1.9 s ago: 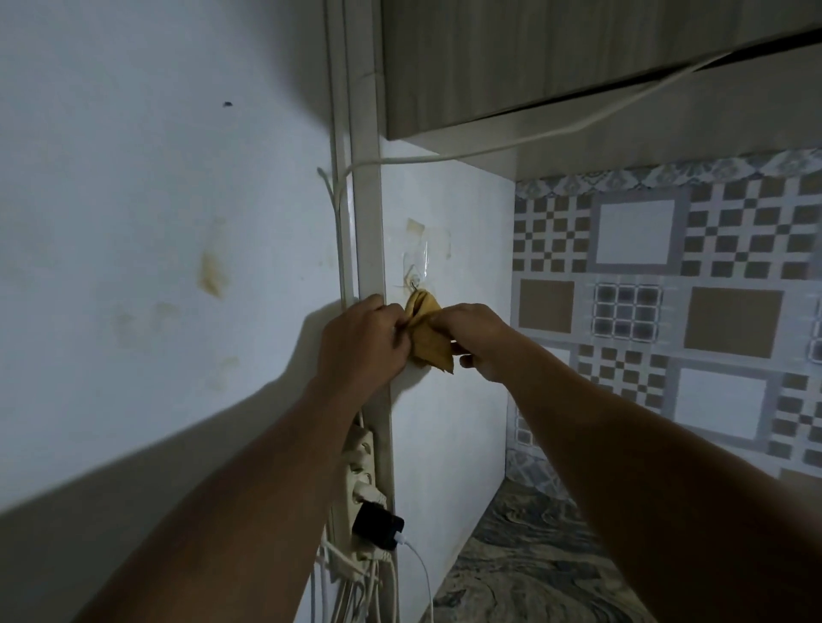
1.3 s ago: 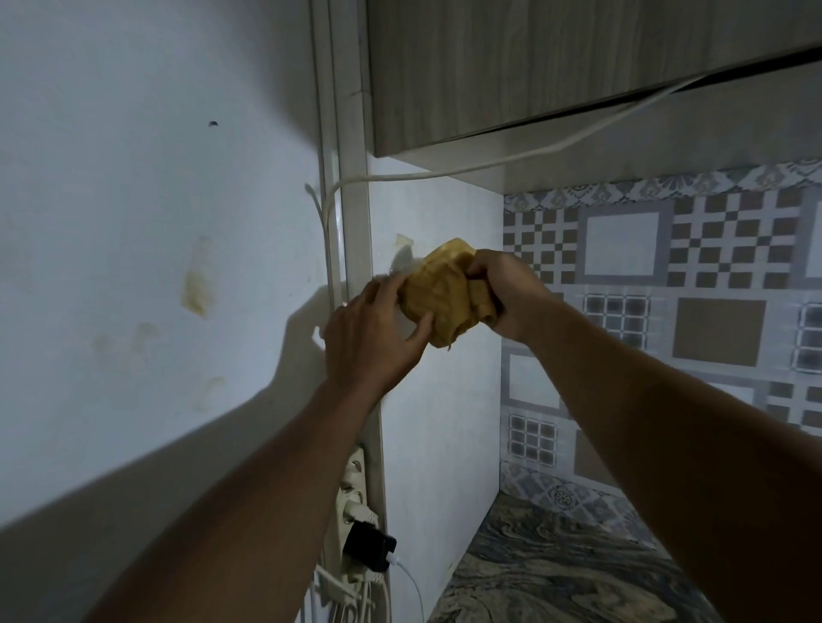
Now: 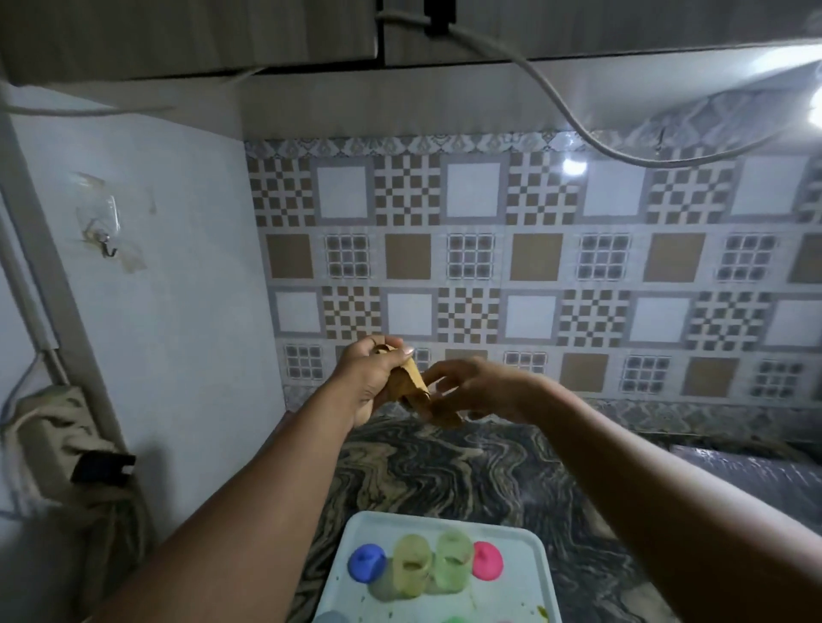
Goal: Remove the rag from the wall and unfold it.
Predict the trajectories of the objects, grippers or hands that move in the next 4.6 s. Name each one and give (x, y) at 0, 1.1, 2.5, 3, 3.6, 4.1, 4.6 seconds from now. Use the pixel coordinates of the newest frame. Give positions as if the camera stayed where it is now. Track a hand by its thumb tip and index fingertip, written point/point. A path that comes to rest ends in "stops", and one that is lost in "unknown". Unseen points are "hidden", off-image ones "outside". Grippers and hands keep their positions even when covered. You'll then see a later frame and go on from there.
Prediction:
yellow-brown rag: (408, 384) (400, 371) (410, 379) (433, 383) (466, 490) (463, 490) (451, 502)
left hand: (411, 352)/(406, 345) (372, 358)/(370, 355) (385, 357)/(383, 348) (384, 360)/(387, 365) (438, 437)/(437, 446) (413, 446)/(418, 449) (427, 437)/(423, 438)
right hand: (426, 406)/(415, 393) (439, 314)/(425, 333) (426, 373)/(429, 371) (453, 360)/(455, 368) (484, 450)/(484, 476) (477, 479)/(468, 478) (459, 467)/(443, 479)

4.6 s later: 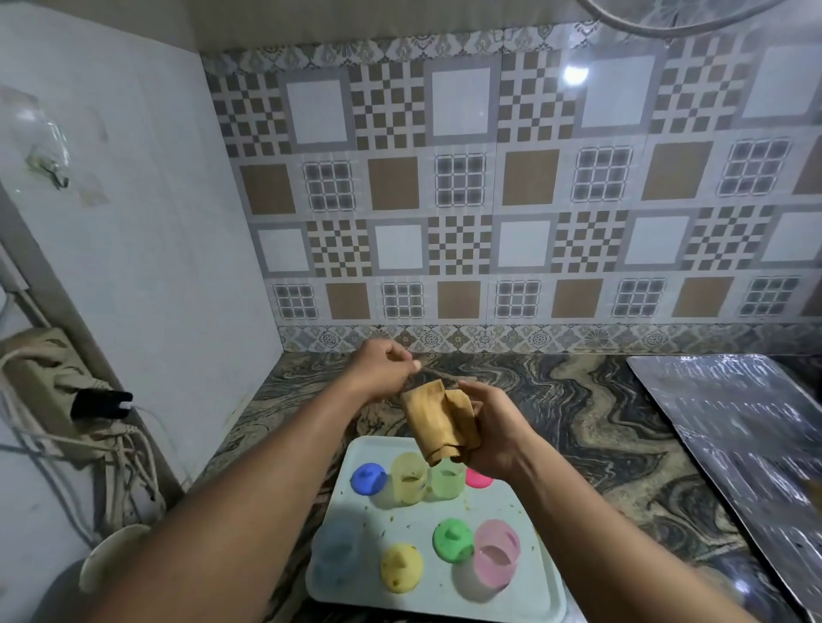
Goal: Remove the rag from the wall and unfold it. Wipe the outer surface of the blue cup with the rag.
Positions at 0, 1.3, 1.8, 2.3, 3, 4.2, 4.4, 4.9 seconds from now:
yellow-brown rag: (442, 419) (439, 375) (438, 385) (450, 397) (443, 436) (376, 417) (398, 375) (403, 398)
translucent blue cup: (335, 552) (335, 552) (335, 552) (335, 552) (335, 552) (370, 424) (375, 405) (381, 368)
left hand: (417, 361)/(414, 363) (423, 338)/(420, 341) (414, 358)/(415, 358) (424, 368)/(427, 364) (398, 422)/(386, 418) (378, 405)/(383, 406) (391, 382)/(399, 384) (405, 343)/(402, 353)
right hand: (449, 387)/(434, 399) (472, 349)/(422, 382) (441, 393)/(435, 385) (457, 384)/(451, 385) (454, 450)/(446, 434) (390, 407)/(387, 387) (402, 379)/(387, 381) (416, 353)/(395, 359)

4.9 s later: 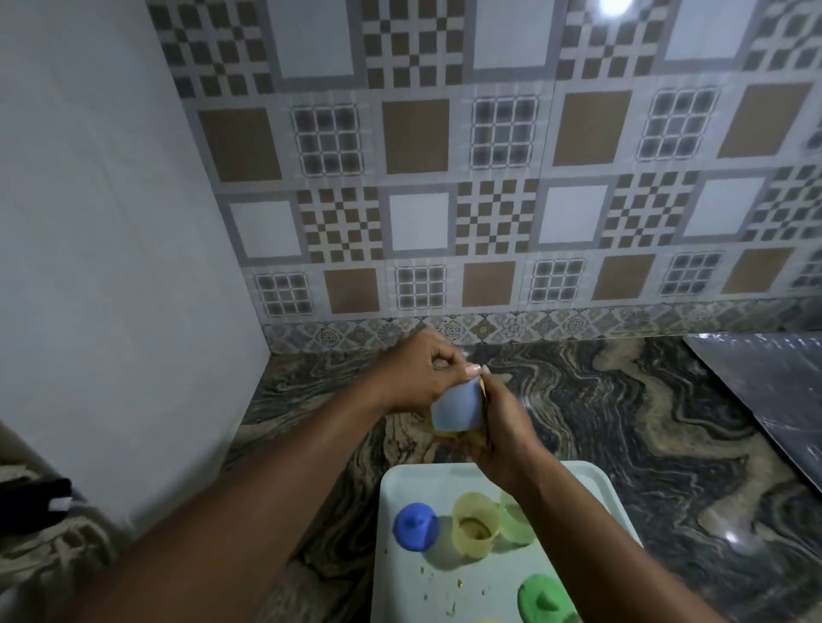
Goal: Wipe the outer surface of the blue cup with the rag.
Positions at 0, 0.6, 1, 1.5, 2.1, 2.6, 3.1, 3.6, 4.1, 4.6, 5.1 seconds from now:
yellow-brown rag: (470, 433) (469, 396) (480, 355) (471, 393) (496, 352) (496, 321) (497, 320) (494, 317) (491, 323) (508, 371) (497, 403)
translucent blue cup: (457, 406) (455, 361) (450, 355) (454, 352) (464, 341) (472, 331) (474, 328) (472, 328) (467, 334) (450, 342) (416, 410)
left hand: (479, 364)/(475, 377) (470, 338)/(474, 343) (468, 333)/(472, 336) (456, 340)/(464, 341) (473, 366)/(464, 310) (473, 362)/(473, 306) (483, 362)/(470, 302) (482, 359)/(470, 305) (478, 370)/(464, 304) (456, 381)/(457, 332) (419, 435)/(421, 392)
right hand: (481, 370)/(452, 379) (484, 343)/(453, 351) (489, 328)/(461, 342) (488, 337)/(463, 349) (494, 337)/(470, 346) (504, 321)/(480, 327) (505, 316)/(483, 324) (507, 314)/(482, 327) (501, 314)/(478, 331) (516, 353)/(495, 358) (501, 366)/(481, 385)

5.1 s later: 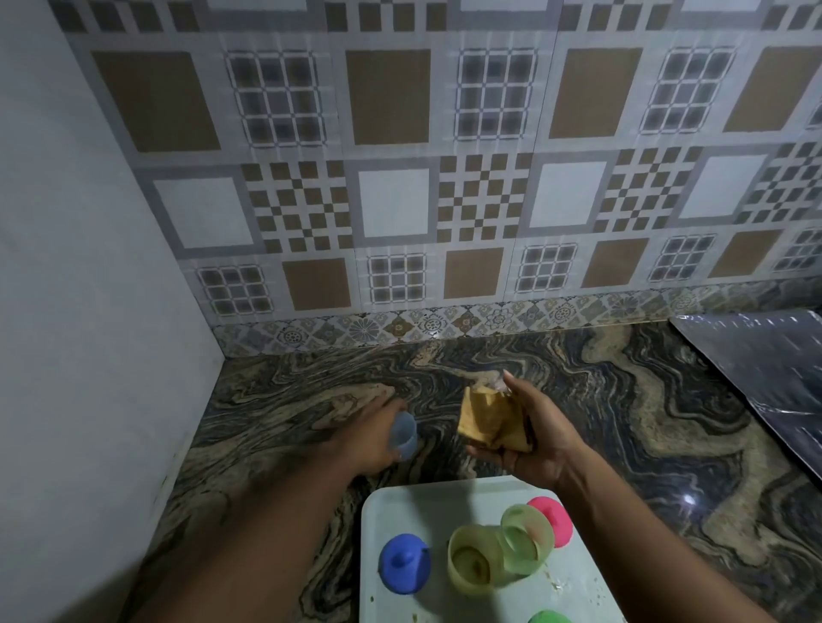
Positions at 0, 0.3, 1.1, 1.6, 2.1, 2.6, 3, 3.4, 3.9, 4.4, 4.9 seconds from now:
yellow-brown rag: (495, 419) (499, 426) (465, 419) (479, 422) (466, 412) (477, 423) (482, 429) (477, 444) (489, 429) (471, 430) (479, 421)
translucent blue cup: (402, 435) (403, 439) (404, 448) (406, 456) stops
blue lid: (405, 563) (405, 563) (430, 455) (417, 409) (451, 412) (456, 414) (460, 434) (457, 432) (468, 413) (458, 410) (467, 411)
left hand: (403, 452)/(403, 400) (412, 456)/(407, 403) (417, 447)/(416, 444) (409, 406)/(401, 411) (435, 380)/(430, 390) (453, 376)/(448, 397) (463, 396)/(445, 420) (463, 388)/(444, 421) (469, 361)/(462, 402) (462, 352)/(430, 388) (459, 346)/(447, 389)
right hand: (498, 376)/(474, 396) (502, 397)/(486, 408) (464, 431)/(440, 407) (483, 418)/(462, 406) (466, 381)/(444, 408) (461, 376)/(457, 406) (469, 396)/(460, 422) (468, 408)/(451, 434) (476, 381)/(457, 410) (473, 388)/(452, 411) (480, 381)/(456, 405)

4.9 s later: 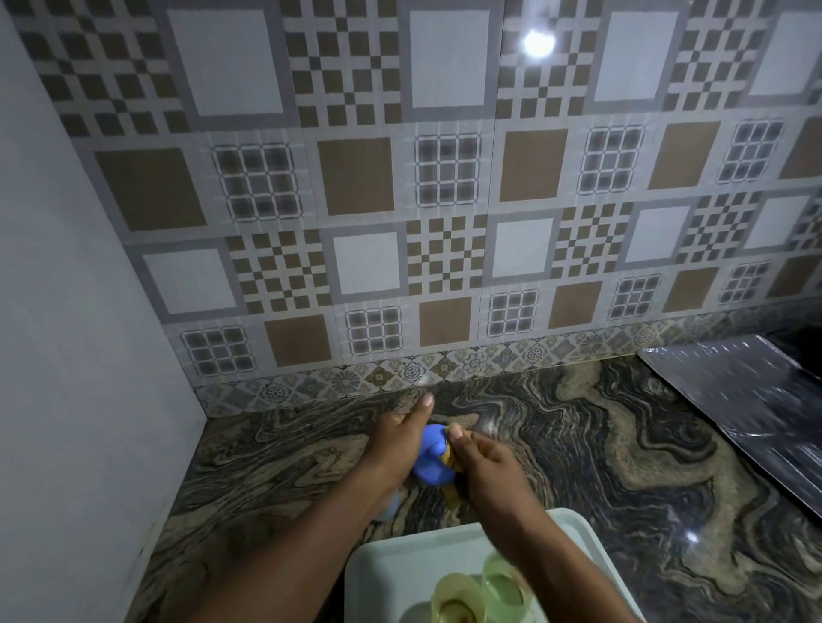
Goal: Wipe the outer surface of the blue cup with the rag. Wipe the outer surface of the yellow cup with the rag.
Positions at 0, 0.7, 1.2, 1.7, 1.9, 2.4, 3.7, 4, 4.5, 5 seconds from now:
yellow-brown rag: (451, 465) (456, 449) (448, 449) (440, 439) (429, 458) (445, 443) (451, 482) (454, 486) (491, 486) (509, 499)
blue lid: (434, 455) (437, 437) (427, 431) (423, 424) (417, 428) (419, 429) (380, 480) (383, 480) (383, 496) (383, 496)
translucent yellow cup: (459, 601) (459, 601) (459, 601) (459, 601) (459, 601) (459, 601) (459, 601) (459, 601) (459, 601) (444, 559)
left hand: (429, 393)/(420, 436) (429, 368)/(424, 422) (412, 363)/(422, 412) (392, 371)/(411, 410) (376, 392)/(391, 413) (423, 426)/(426, 409) (385, 471)/(382, 471) (389, 475)/(382, 471) (461, 606)/(450, 574) (451, 550)/(445, 543)
right hand: (449, 426)/(429, 451) (449, 405)/(432, 440) (443, 404)/(422, 425) (442, 405)/(416, 420) (442, 425)/(414, 432) (454, 409)/(426, 422) (450, 449)/(436, 454) (465, 458)/(445, 461) (498, 458)/(482, 460) (526, 455)/(493, 465)

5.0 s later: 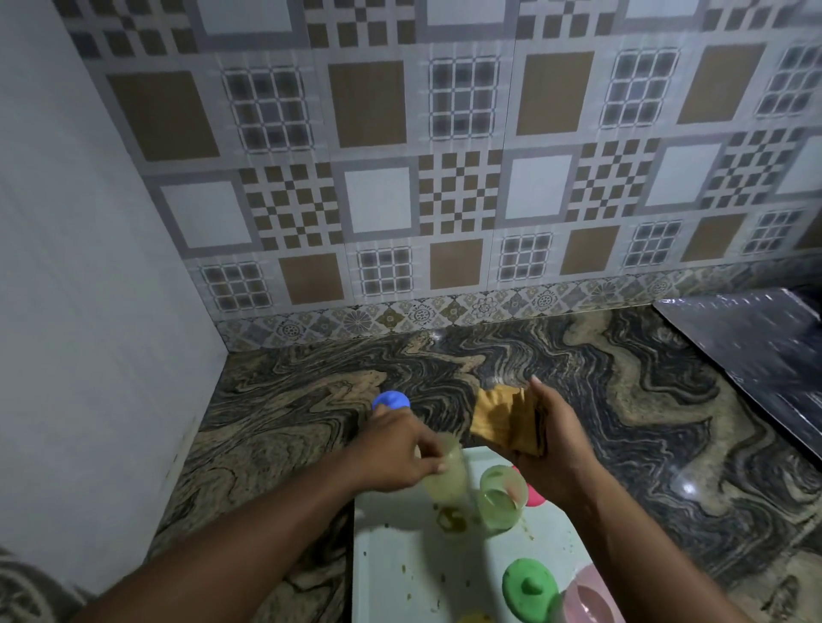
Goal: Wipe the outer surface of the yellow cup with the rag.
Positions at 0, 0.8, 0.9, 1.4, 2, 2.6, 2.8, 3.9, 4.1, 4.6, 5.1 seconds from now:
yellow-brown rag: (507, 419) (474, 429) (474, 426) (466, 412) (466, 409) (493, 338) (489, 338) (489, 324) (495, 325) (491, 331) (516, 381)
translucent yellow cup: (444, 468) (465, 393) (466, 389) (463, 375) (461, 373) (475, 363) (471, 362) (475, 351) (478, 354) (474, 361) (443, 380)
left hand: (451, 459)/(446, 455) (458, 365)/(471, 360) (461, 358)/(469, 359) (461, 343)/(471, 350) (469, 344)/(478, 348) (480, 380)/(457, 341) (476, 383)/(462, 326) (485, 373)/(468, 310) (478, 381)/(484, 323) (486, 388)/(468, 319) (442, 401)/(450, 349)
right hand: (526, 380)/(494, 389) (480, 369)/(442, 379) (487, 362)/(450, 368) (492, 347)/(454, 359) (479, 346)/(445, 359) (507, 330)/(474, 339) (505, 329)/(472, 342) (500, 320)/(479, 336) (503, 324)/(479, 338) (501, 330)/(476, 343) (531, 365)/(505, 361)

